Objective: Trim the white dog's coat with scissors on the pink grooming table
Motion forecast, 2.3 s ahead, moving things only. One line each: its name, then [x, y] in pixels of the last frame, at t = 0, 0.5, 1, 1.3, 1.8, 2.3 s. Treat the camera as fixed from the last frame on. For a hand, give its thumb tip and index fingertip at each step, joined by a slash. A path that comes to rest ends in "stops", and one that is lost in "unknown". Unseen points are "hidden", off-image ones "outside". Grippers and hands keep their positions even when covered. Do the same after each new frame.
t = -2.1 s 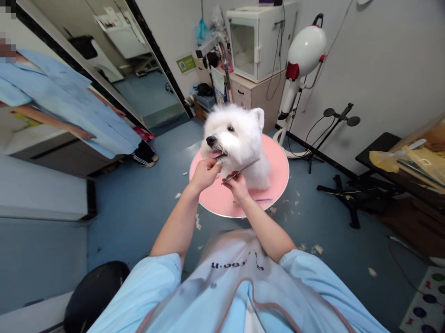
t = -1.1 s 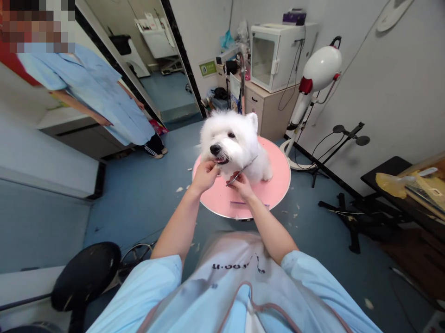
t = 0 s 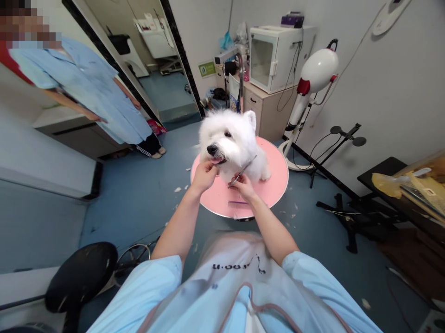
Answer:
steel grooming scissors: [240, 174] [246, 186] [254, 200] [261, 199] hidden hidden
left hand: [216, 169]/[217, 173] [224, 178]/[223, 174] [231, 171]/[229, 172] [248, 166]/[245, 168] stops
right hand: [230, 181]/[236, 176] [240, 187]/[246, 182] [249, 213]/[250, 206] [259, 209]/[261, 205] [266, 189]/[270, 185] [266, 187]/[271, 182]

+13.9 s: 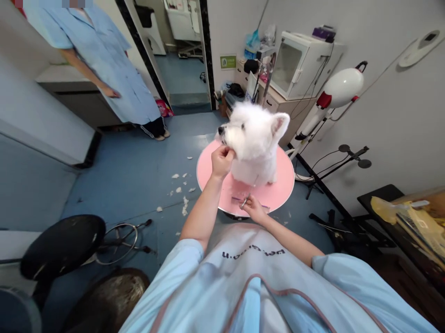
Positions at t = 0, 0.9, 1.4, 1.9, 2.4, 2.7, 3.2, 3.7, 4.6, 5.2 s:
steel grooming scissors: [244, 202] hidden hidden [233, 171] [246, 209] [272, 177] [260, 194] [262, 213] [219, 200] [247, 198]
purple metal comb: [250, 203] [250, 203] [250, 203] [250, 203] [247, 204] [267, 161] [259, 183] [252, 206] [222, 192] [227, 198]
fluffy white dog: [253, 143] [258, 139] [258, 140] [258, 139] [259, 137] [258, 132] [258, 134] [255, 138] [263, 137] [260, 139]
left hand: [233, 149]/[233, 154] [257, 139]/[256, 143] [258, 139]/[256, 143] [251, 140]/[247, 144] [248, 143]/[245, 148] [250, 139]/[250, 144] [253, 135]/[254, 141] [247, 145]/[246, 152] [260, 140]/[251, 145] [261, 138]/[253, 142]

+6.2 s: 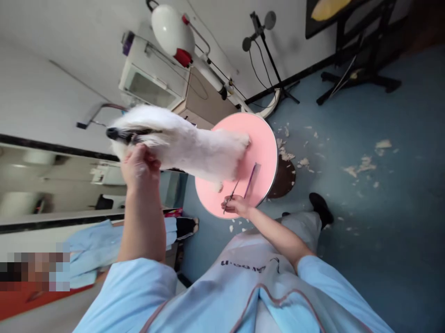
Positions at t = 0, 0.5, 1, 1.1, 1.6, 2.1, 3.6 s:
steel grooming scissors: [231, 196] [232, 186] [233, 178] [235, 178] [233, 175] [235, 177] [243, 172]
left hand: [150, 145]/[140, 154] [149, 156]/[138, 161] [144, 158]/[131, 165] [145, 160]/[131, 166] [151, 167]/[138, 171] [160, 168]/[153, 179] [167, 164]/[172, 176]
right hand: [223, 203]/[225, 200] [229, 182]/[224, 186] [232, 179]/[228, 181] [232, 182]/[229, 180] [231, 179]/[228, 180] [228, 183]/[228, 180] [241, 177]/[241, 175]

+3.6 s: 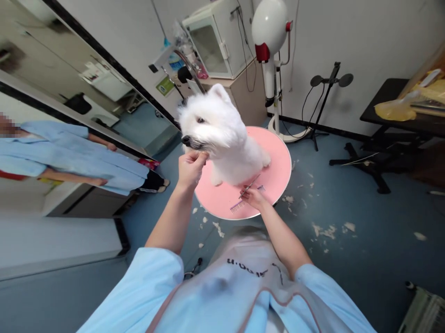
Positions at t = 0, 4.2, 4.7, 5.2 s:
steel grooming scissors: [249, 187] outside outside hidden
right hand: [245, 190]/[245, 188] outside outside outside

